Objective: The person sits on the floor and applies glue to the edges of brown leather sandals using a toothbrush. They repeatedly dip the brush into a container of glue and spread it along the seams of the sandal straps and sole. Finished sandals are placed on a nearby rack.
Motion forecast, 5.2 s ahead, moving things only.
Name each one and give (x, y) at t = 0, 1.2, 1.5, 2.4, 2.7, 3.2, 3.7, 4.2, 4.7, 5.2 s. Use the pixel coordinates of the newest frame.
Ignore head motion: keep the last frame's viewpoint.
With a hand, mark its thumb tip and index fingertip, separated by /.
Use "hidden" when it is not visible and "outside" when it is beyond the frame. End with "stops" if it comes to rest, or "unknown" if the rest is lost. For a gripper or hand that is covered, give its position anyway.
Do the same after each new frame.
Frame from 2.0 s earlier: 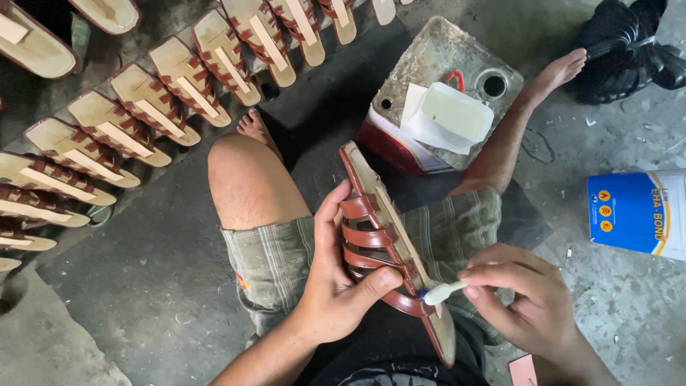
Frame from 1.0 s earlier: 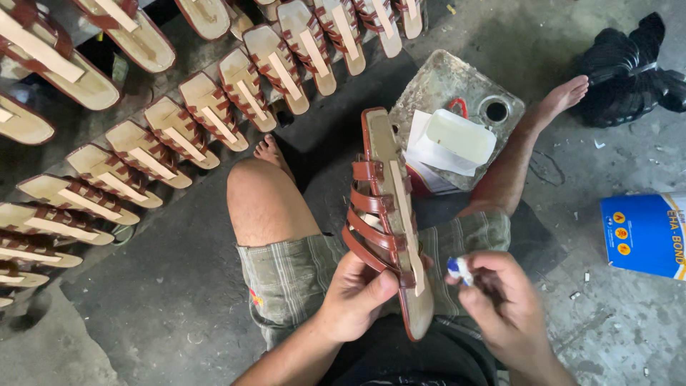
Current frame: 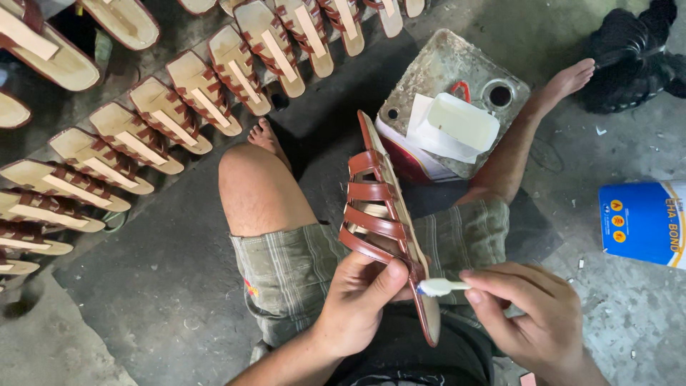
brown strappy leather sandal: (390, 225) (384, 219) (410, 224) (414, 210) (339, 234) (313, 287) (383, 223) (389, 218) (425, 221) (426, 219)
white and blue toothbrush: (459, 286) (471, 306) (473, 327) outside (633, 267) (624, 323) (479, 147) (492, 177) (456, 269) (467, 293)
left hand: (396, 267)/(410, 255) (382, 247)/(398, 231) (398, 283)/(399, 254) (419, 222)/(393, 189) (339, 232)/(314, 205) (307, 279)/(286, 260) (394, 247)/(374, 207) (393, 242)/(374, 209) (425, 251)/(422, 254) (424, 249)/(427, 242)
right hand: (470, 286)/(472, 275) (468, 309)/(476, 286) (463, 278)/(492, 277) outside (628, 282)/(642, 269) (614, 328)/(619, 319) (483, 162)/(482, 145) (507, 191)/(503, 176) (468, 287)/(464, 268) (474, 296)/(476, 283)

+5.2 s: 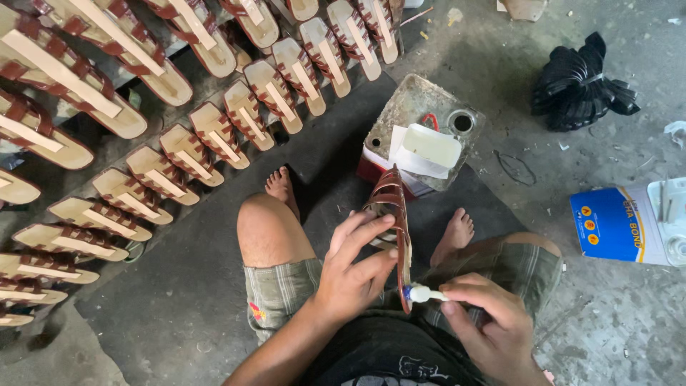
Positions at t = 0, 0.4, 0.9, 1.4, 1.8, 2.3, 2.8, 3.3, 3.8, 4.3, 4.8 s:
brown strappy leather sandal: (396, 231) (399, 240) (410, 291) (405, 295) (397, 300) (395, 296) (398, 295) (398, 295) (396, 292) (384, 276) (373, 256)
white and blue toothbrush: (439, 296) (442, 289) (449, 237) (459, 253) (460, 261) (452, 276) (451, 274) (451, 280) (452, 244) (445, 157) (453, 208)
left hand: (398, 258)/(396, 250) (402, 268)/(400, 245) (408, 288)/(423, 237) (406, 279)/(419, 222) (401, 273)/(413, 217) (396, 264)/(406, 212) (398, 263)/(405, 210) (400, 266)/(407, 208) (388, 249)/(401, 211) (362, 254)/(381, 236) (363, 251)/(372, 244)
right hand: (446, 298)/(446, 286) (446, 295)/(451, 282) (459, 256)/(459, 239) (461, 260)/(464, 249) (470, 261)/(475, 253) (462, 272)/(464, 268) (463, 273)/(467, 270) (463, 277)/(465, 275) (470, 257)/(471, 245) (452, 163)/(449, 158) (457, 215)/(451, 206)

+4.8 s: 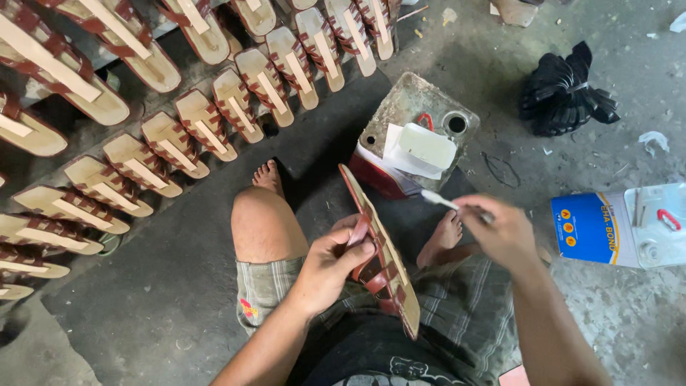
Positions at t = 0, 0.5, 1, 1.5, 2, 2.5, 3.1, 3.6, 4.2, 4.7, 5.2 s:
brown strappy leather sandal: (377, 253) (406, 271) (404, 271) (403, 273) (401, 269) (399, 272) (390, 270) (376, 247) (389, 249) (385, 249) (383, 252)
white and blue toothbrush: (456, 207) (441, 263) (447, 285) (446, 276) (447, 291) (451, 291) (466, 171) (467, 192) (436, 285) (441, 285) (440, 294)
left hand: (368, 248)/(376, 240) (398, 275)/(405, 259) (395, 274)/(402, 260) (396, 277)/(403, 262) (398, 277)/(404, 261) (394, 275)/(402, 260) (341, 253)/(390, 238) (354, 260)/(364, 214) (388, 288)/(386, 222) stops
right hand: (460, 214)/(453, 204) (448, 269)/(449, 258) (452, 284)/(453, 275) (452, 280)/(456, 270) (454, 290)/(453, 283) (458, 289)/(460, 282) (473, 177)/(471, 170) (479, 202)/(475, 194) (441, 287)/(443, 278) (451, 288)/(451, 277) (448, 293)/(447, 283)

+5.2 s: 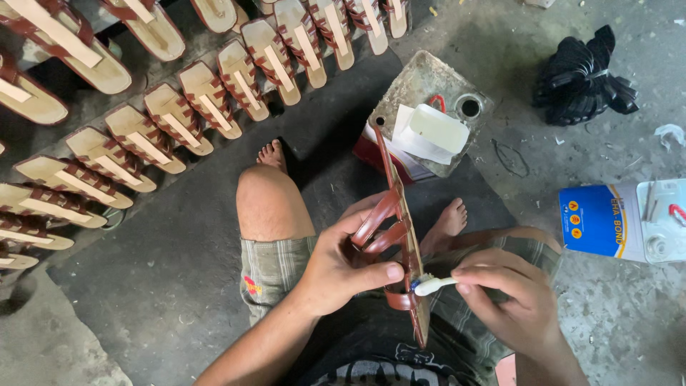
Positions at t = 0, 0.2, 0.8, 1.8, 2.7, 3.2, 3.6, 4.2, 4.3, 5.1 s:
brown strappy leather sandal: (397, 236) (396, 235) (394, 235) (392, 270) outside outside outside stops
white and blue toothbrush: (450, 281) (452, 274) (452, 284) (435, 306) outside outside (559, 108) hidden hidden hidden
brown strappy leather sandal: hidden hidden hidden hidden hidden hidden outside outside outside (435, 175)
left hand: (396, 273)/(397, 210) (397, 278)/(400, 216) (396, 275)/(395, 210) (342, 220)/(398, 244) (340, 148)/(326, 136) (342, 160)/(327, 149) (314, 172)/(292, 150) unknown
right hand: (458, 280)/(458, 270) (463, 275)/(464, 267) (460, 283)/(464, 275) (447, 310)/(453, 275) outside outside (488, 79)/(514, 68) (392, 131)/(407, 115) (382, 140)/(396, 122) (403, 206)/(415, 187)

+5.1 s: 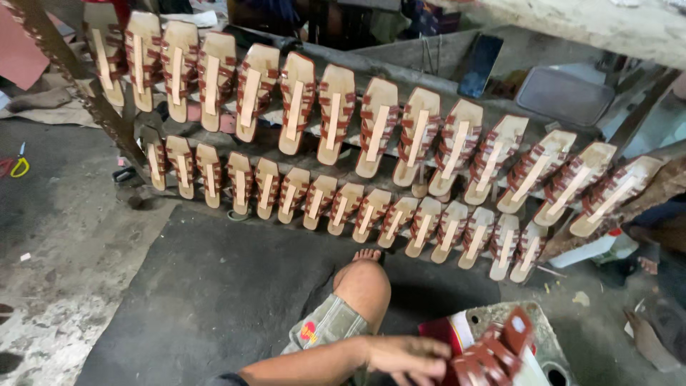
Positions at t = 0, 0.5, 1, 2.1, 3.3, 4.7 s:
white and blue toothbrush: hidden outside (541, 365) outside outside outside
brown strappy leather sandal: (491, 354) (397, 375) (419, 363) (454, 351) outside outside
left hand: (442, 354)/(444, 332) (408, 319)/(414, 328) outside/(436, 320) outside outside/(498, 379) outside/(497, 370)
right hand: (444, 360)/(462, 354) outside (548, 382)/(546, 372) outside outside outside

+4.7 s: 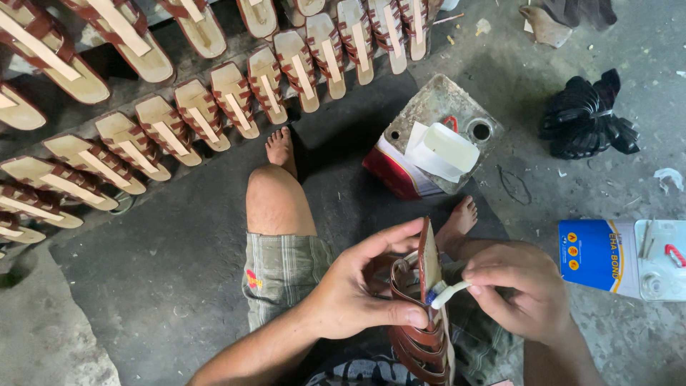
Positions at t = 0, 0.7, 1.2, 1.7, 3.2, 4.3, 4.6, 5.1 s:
white and blue toothbrush: (461, 286) (468, 153) (459, 223) (449, 260) (437, 286) (481, 160) (469, 209) (443, 259)
brown strappy leather sandal: (427, 311) (378, 282) (401, 280) (412, 284) (405, 278) (383, 266) (402, 268) (410, 276)
left hand: (418, 321)/(423, 224) (353, 220)/(393, 239) (383, 227)/(391, 199) (406, 246)/(406, 207) (382, 228)/(396, 200) (363, 218)/(379, 207) (389, 227)/(388, 194) (401, 241)/(394, 202)
right hand: (468, 281)/(470, 275) (471, 158)/(469, 153) (461, 230)/(460, 219) (455, 259)/(457, 250) (443, 284)/(444, 273) (485, 169)/(483, 164) (473, 216)/(469, 206) (447, 263)/(450, 253)

